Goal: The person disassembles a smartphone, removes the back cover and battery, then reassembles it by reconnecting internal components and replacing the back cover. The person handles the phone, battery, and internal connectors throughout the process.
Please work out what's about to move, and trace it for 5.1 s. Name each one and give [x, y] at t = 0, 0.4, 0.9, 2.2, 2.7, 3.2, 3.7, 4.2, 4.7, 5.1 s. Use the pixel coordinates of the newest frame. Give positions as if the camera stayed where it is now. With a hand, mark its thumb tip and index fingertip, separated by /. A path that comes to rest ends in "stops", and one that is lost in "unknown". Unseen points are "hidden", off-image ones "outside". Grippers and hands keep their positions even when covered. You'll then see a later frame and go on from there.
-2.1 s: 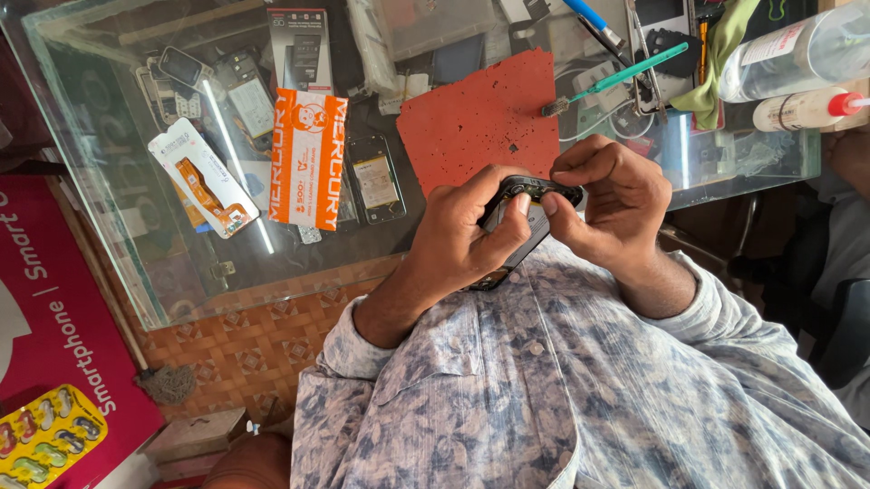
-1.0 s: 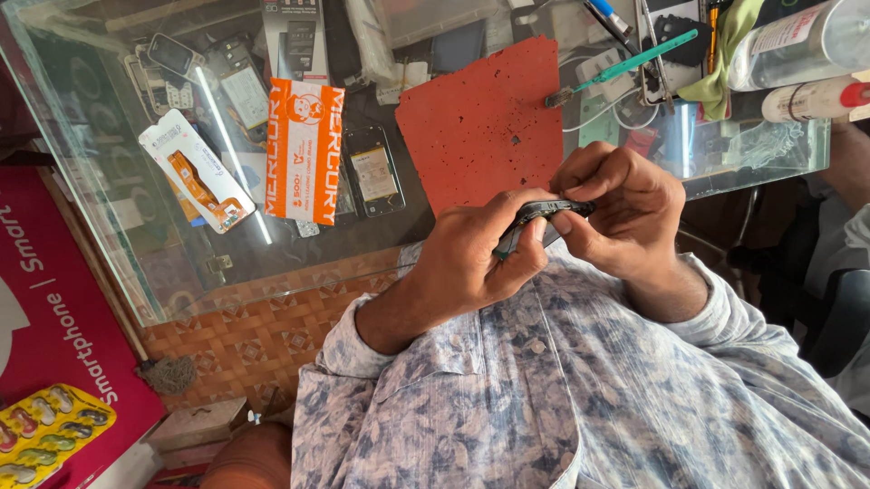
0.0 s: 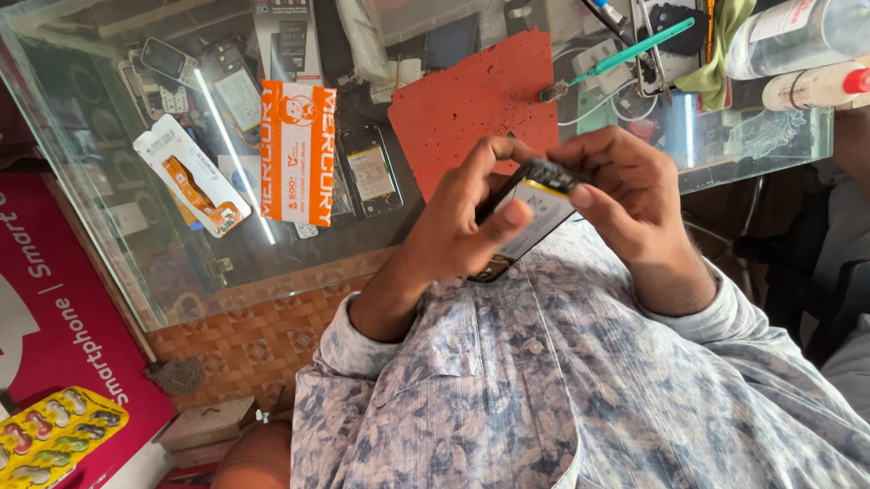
black smartphone with exposed battery: [527, 220] [512, 204] [514, 217] [525, 217] [525, 221] [509, 170] [440, 124] [448, 121] [453, 118] [458, 115]
left hand: [516, 212]/[523, 164] [483, 234]/[489, 176] [488, 221]/[494, 189] [514, 207]/[507, 200] [498, 201]/[484, 200] [332, 207]/[443, 131] [486, 155]/[436, 98] [494, 163]/[426, 91] [507, 164]/[443, 94] [514, 190]/[433, 96]
right hand: [573, 189]/[561, 155] [570, 172]/[553, 132] [567, 164]/[558, 158] [569, 157]/[544, 158] [579, 159]/[552, 160] [600, 134]/[584, 127] [541, 182]/[522, 160] [537, 182]/[530, 165] [535, 181]/[529, 158] [547, 183]/[540, 158]

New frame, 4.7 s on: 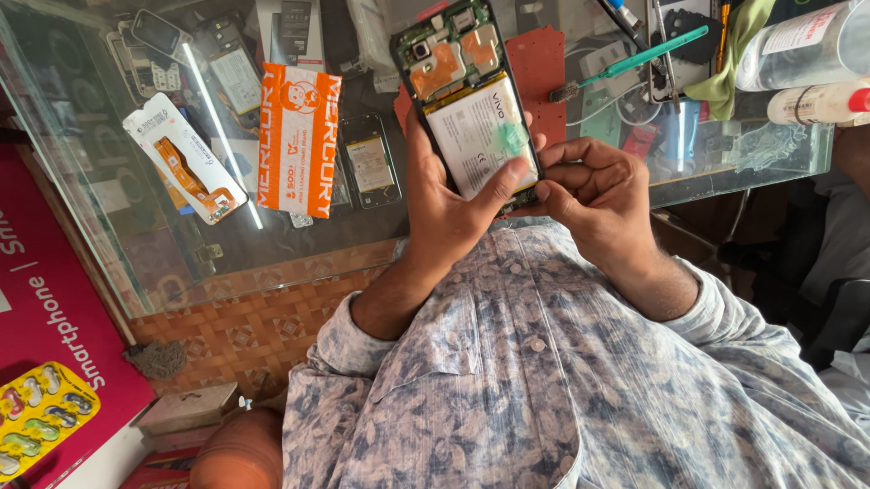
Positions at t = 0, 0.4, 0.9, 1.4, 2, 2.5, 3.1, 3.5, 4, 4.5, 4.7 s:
black smartphone with exposed battery: [468, 114] [472, 112] [478, 114] [477, 113] [477, 114] [484, 117] [515, 144] [538, 164] [546, 178] [551, 182] [552, 187]
left hand: [521, 164]/[459, 89] [525, 191]/[448, 91] [530, 194]/[455, 94] [528, 196]/[447, 92] [531, 190]/[446, 83] [535, 192]/[454, 88] [551, 224]/[487, 107] [562, 244]/[511, 128] [563, 244]/[501, 144] [558, 229]/[497, 161] [560, 229]/[501, 165]
right hand: [546, 183]/[541, 160] [558, 186]/[552, 160] [563, 182]/[557, 171] [557, 184]/[556, 165] [568, 189]/[555, 171] [563, 185]/[560, 175] [565, 169]/[569, 153] [595, 146]/[597, 137] [607, 160]/[622, 139] [606, 144]/[626, 141] [611, 166]/[631, 157]

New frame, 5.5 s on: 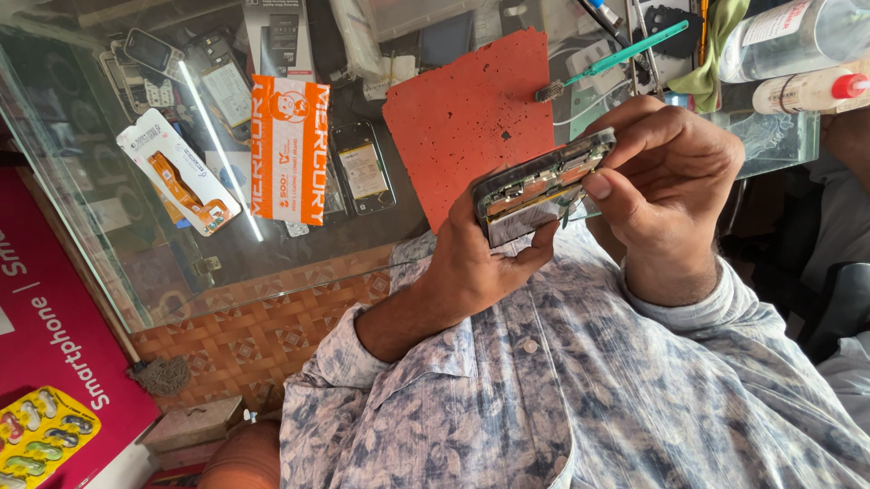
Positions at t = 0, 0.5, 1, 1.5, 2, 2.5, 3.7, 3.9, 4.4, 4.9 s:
black smartphone with exposed battery: [537, 194] [543, 201] [551, 219] [558, 222] [556, 223] [561, 222] [551, 203] [554, 206] [489, 152] [469, 136]
left hand: [554, 235]/[520, 181] [556, 231]/[499, 181] [547, 230]/[508, 194] [551, 233]/[512, 198] [548, 231]/[509, 193] [554, 240]/[516, 199] [558, 233]/[511, 186] [556, 231]/[514, 185] [540, 231]/[468, 130] [527, 211]/[419, 111]
right hand: [597, 171]/[615, 161] [600, 177]/[615, 161] [604, 196]/[609, 174] [608, 201]/[612, 178] [607, 207]/[614, 182] [610, 205]/[615, 176] [599, 186]/[617, 164] [606, 189]/[621, 157] [589, 175]/[577, 146] [556, 209]/[557, 201]

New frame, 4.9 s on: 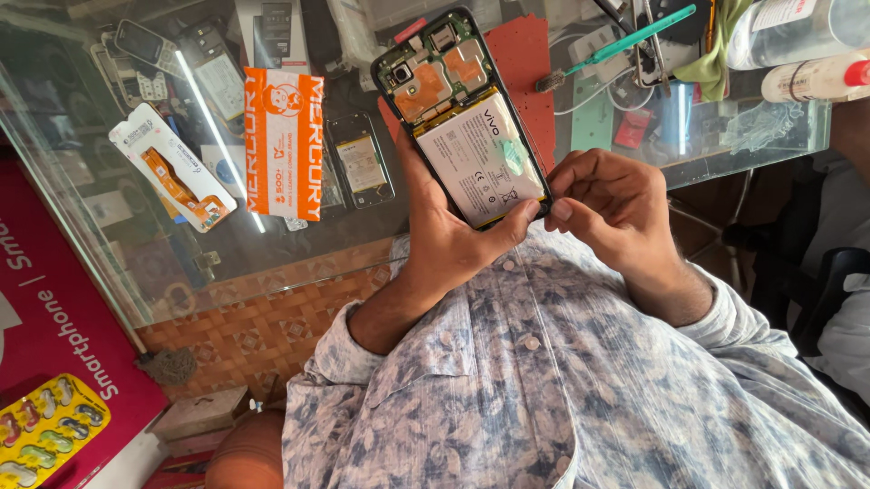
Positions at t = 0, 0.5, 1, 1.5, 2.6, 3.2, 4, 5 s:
black smartphone with exposed battery: [465, 129] [468, 130] [472, 133] [474, 130] [479, 121] [480, 121] [483, 128] [476, 125]
left hand: [525, 205]/[413, 104] [532, 205]/[426, 107] [538, 206]/[433, 107] [524, 200]/[434, 101] [488, 214]/[437, 109] [501, 215]/[449, 113] [503, 227]/[441, 112] [497, 220]/[445, 122]
right hand: [556, 202]/[556, 194] [551, 201]/[551, 195] [558, 196]/[549, 174] [555, 197]/[545, 182] [547, 196]/[545, 176] [547, 197]/[548, 174] [551, 207]/[553, 181] [555, 202]/[547, 177]

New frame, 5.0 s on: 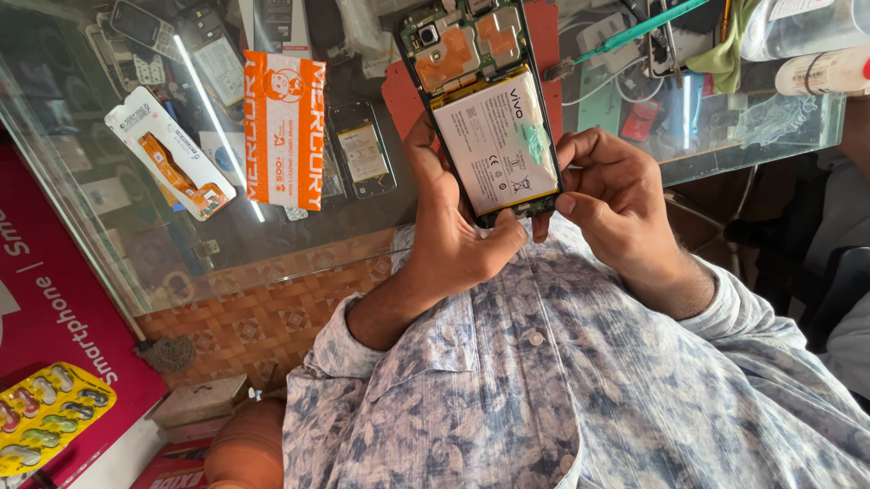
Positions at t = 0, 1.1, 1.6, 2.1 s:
black smartphone with exposed battery: [483, 114] [531, 148] [553, 162] [550, 162]
left hand: [502, 213]/[451, 111] [555, 235]/[493, 128] [560, 245]/[511, 155] [562, 245]/[509, 154]
right hand: [563, 194]/[554, 169] [589, 171]/[584, 152] [615, 145]/[610, 166] [636, 135]/[614, 161]

